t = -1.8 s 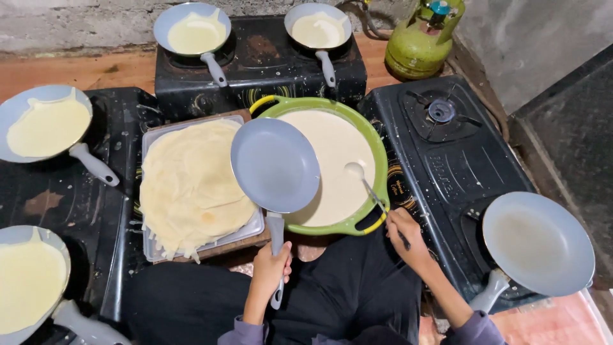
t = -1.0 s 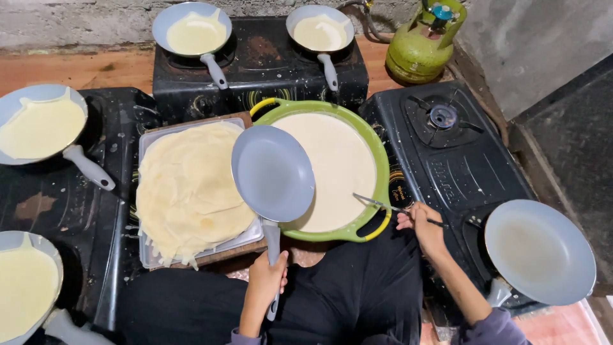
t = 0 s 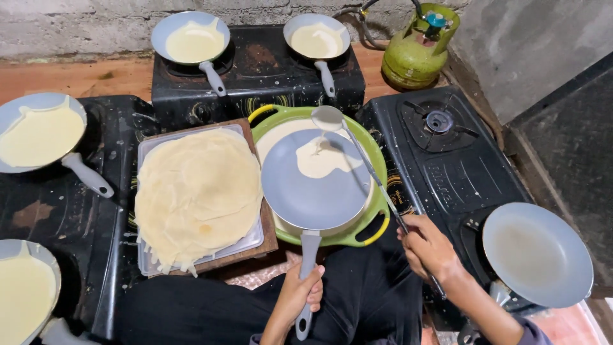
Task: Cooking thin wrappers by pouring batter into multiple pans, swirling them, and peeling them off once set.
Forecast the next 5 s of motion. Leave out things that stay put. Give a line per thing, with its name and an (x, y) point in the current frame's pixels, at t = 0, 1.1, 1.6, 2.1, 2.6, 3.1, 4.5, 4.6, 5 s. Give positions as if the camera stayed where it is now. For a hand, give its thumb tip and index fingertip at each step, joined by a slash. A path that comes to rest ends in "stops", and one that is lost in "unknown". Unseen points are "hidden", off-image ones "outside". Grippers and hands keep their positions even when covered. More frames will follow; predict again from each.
gray frying pan: (315, 181) (306, 152) (282, 164) (277, 182) (282, 190) (291, 193) (323, 161) stops
long metal ladle with black handle: (380, 188) (370, 207) (356, 237) (364, 243) (374, 243) (382, 232) (407, 211) (404, 210) (390, 212)
left hand: (321, 269)/(319, 273) (325, 277)/(319, 282) (292, 264)/(290, 279) (283, 264)/(286, 276) (286, 259)/(288, 274) (292, 267)/(286, 279) (315, 296)/(303, 294) stops
right hand: (407, 239)/(408, 246) (425, 300)/(407, 274) (402, 312)/(405, 318) (401, 306)/(404, 311) (407, 305)/(413, 309) (408, 296)/(415, 297) (430, 308)/(438, 315) (422, 318)/(434, 316) (417, 313)/(425, 315)

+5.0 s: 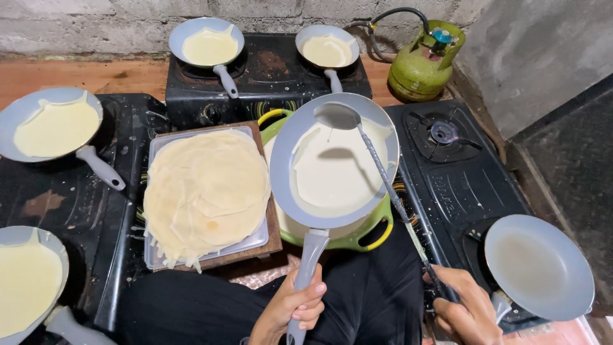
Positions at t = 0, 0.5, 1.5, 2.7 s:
gray frying pan: (334, 163) (321, 186) (317, 208) (350, 164)
long metal ladle with black handle: (401, 211) (381, 225) (350, 239) (397, 212)
left hand: (323, 288)/(310, 288) (313, 271)/(309, 272) (314, 275)/(312, 283) (345, 305)/(331, 305)
right hand: (426, 307)/(434, 309) (403, 307)/(413, 317) (387, 305)/(370, 295) (412, 318)/(427, 307)

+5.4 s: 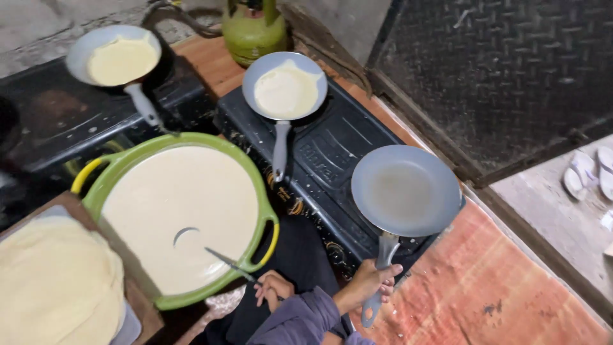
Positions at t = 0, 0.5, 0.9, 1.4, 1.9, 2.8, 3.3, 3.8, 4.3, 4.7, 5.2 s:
gray frying pan: (405, 192) (160, 231) (76, 319) (104, 305) (139, 304) (66, 298) (43, 314) (43, 339) outside outside (43, 335)
long metal ladle with black handle: (236, 266) (255, 263) (247, 244) (248, 235) (196, 281) (198, 303) outside outside (232, 315) (206, 342) (205, 323)
left hand: (398, 269)/(391, 275) (211, 327)/(212, 335) outside outside outside outside outside outside outside outside outside
right hand: (295, 343)/outside (280, 264)/(272, 272) (272, 242)/(268, 253) (284, 223)/(280, 236) (237, 296)/(235, 311) outside/(243, 342) outside outside outside outside outside

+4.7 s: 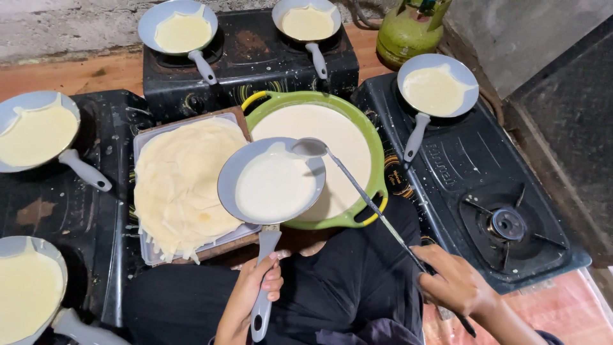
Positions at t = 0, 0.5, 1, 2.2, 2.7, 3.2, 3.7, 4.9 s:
gray frying pan: (271, 182) (291, 159) (310, 148) (319, 164) (536, 208) (531, 215) (535, 216) (504, 208)
long metal ladle with black handle: (381, 218) (400, 198) (415, 199) (373, 212) (468, 181) (386, 203) (348, 213) (307, 211)
left hand: (274, 255)/(270, 270) (295, 277)/(288, 281) (315, 300)/(299, 304) (315, 260)/(309, 272) (487, 273)/(476, 275) (487, 272)/(474, 274) (472, 257)/(461, 269) (354, 315)/(351, 314)
right hand: (413, 285)/(429, 283) (438, 275)/(441, 273) (458, 303)/(455, 290) (389, 223)/(378, 225) (419, 116)/(414, 128) unknown

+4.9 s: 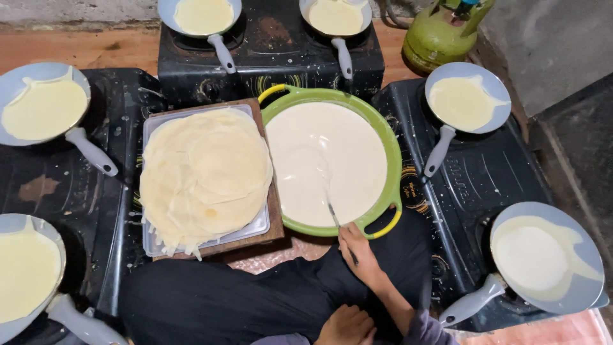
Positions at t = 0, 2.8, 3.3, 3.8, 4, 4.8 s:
long metal ladle with black handle: (333, 215) (344, 229) (345, 229) (365, 211) (372, 212) (371, 213)
right hand: (342, 238)/(339, 239) (362, 243)/(356, 245) (363, 242)/(357, 245) (375, 224)/(371, 227) (381, 228)/(376, 229) (379, 228)/(374, 229)

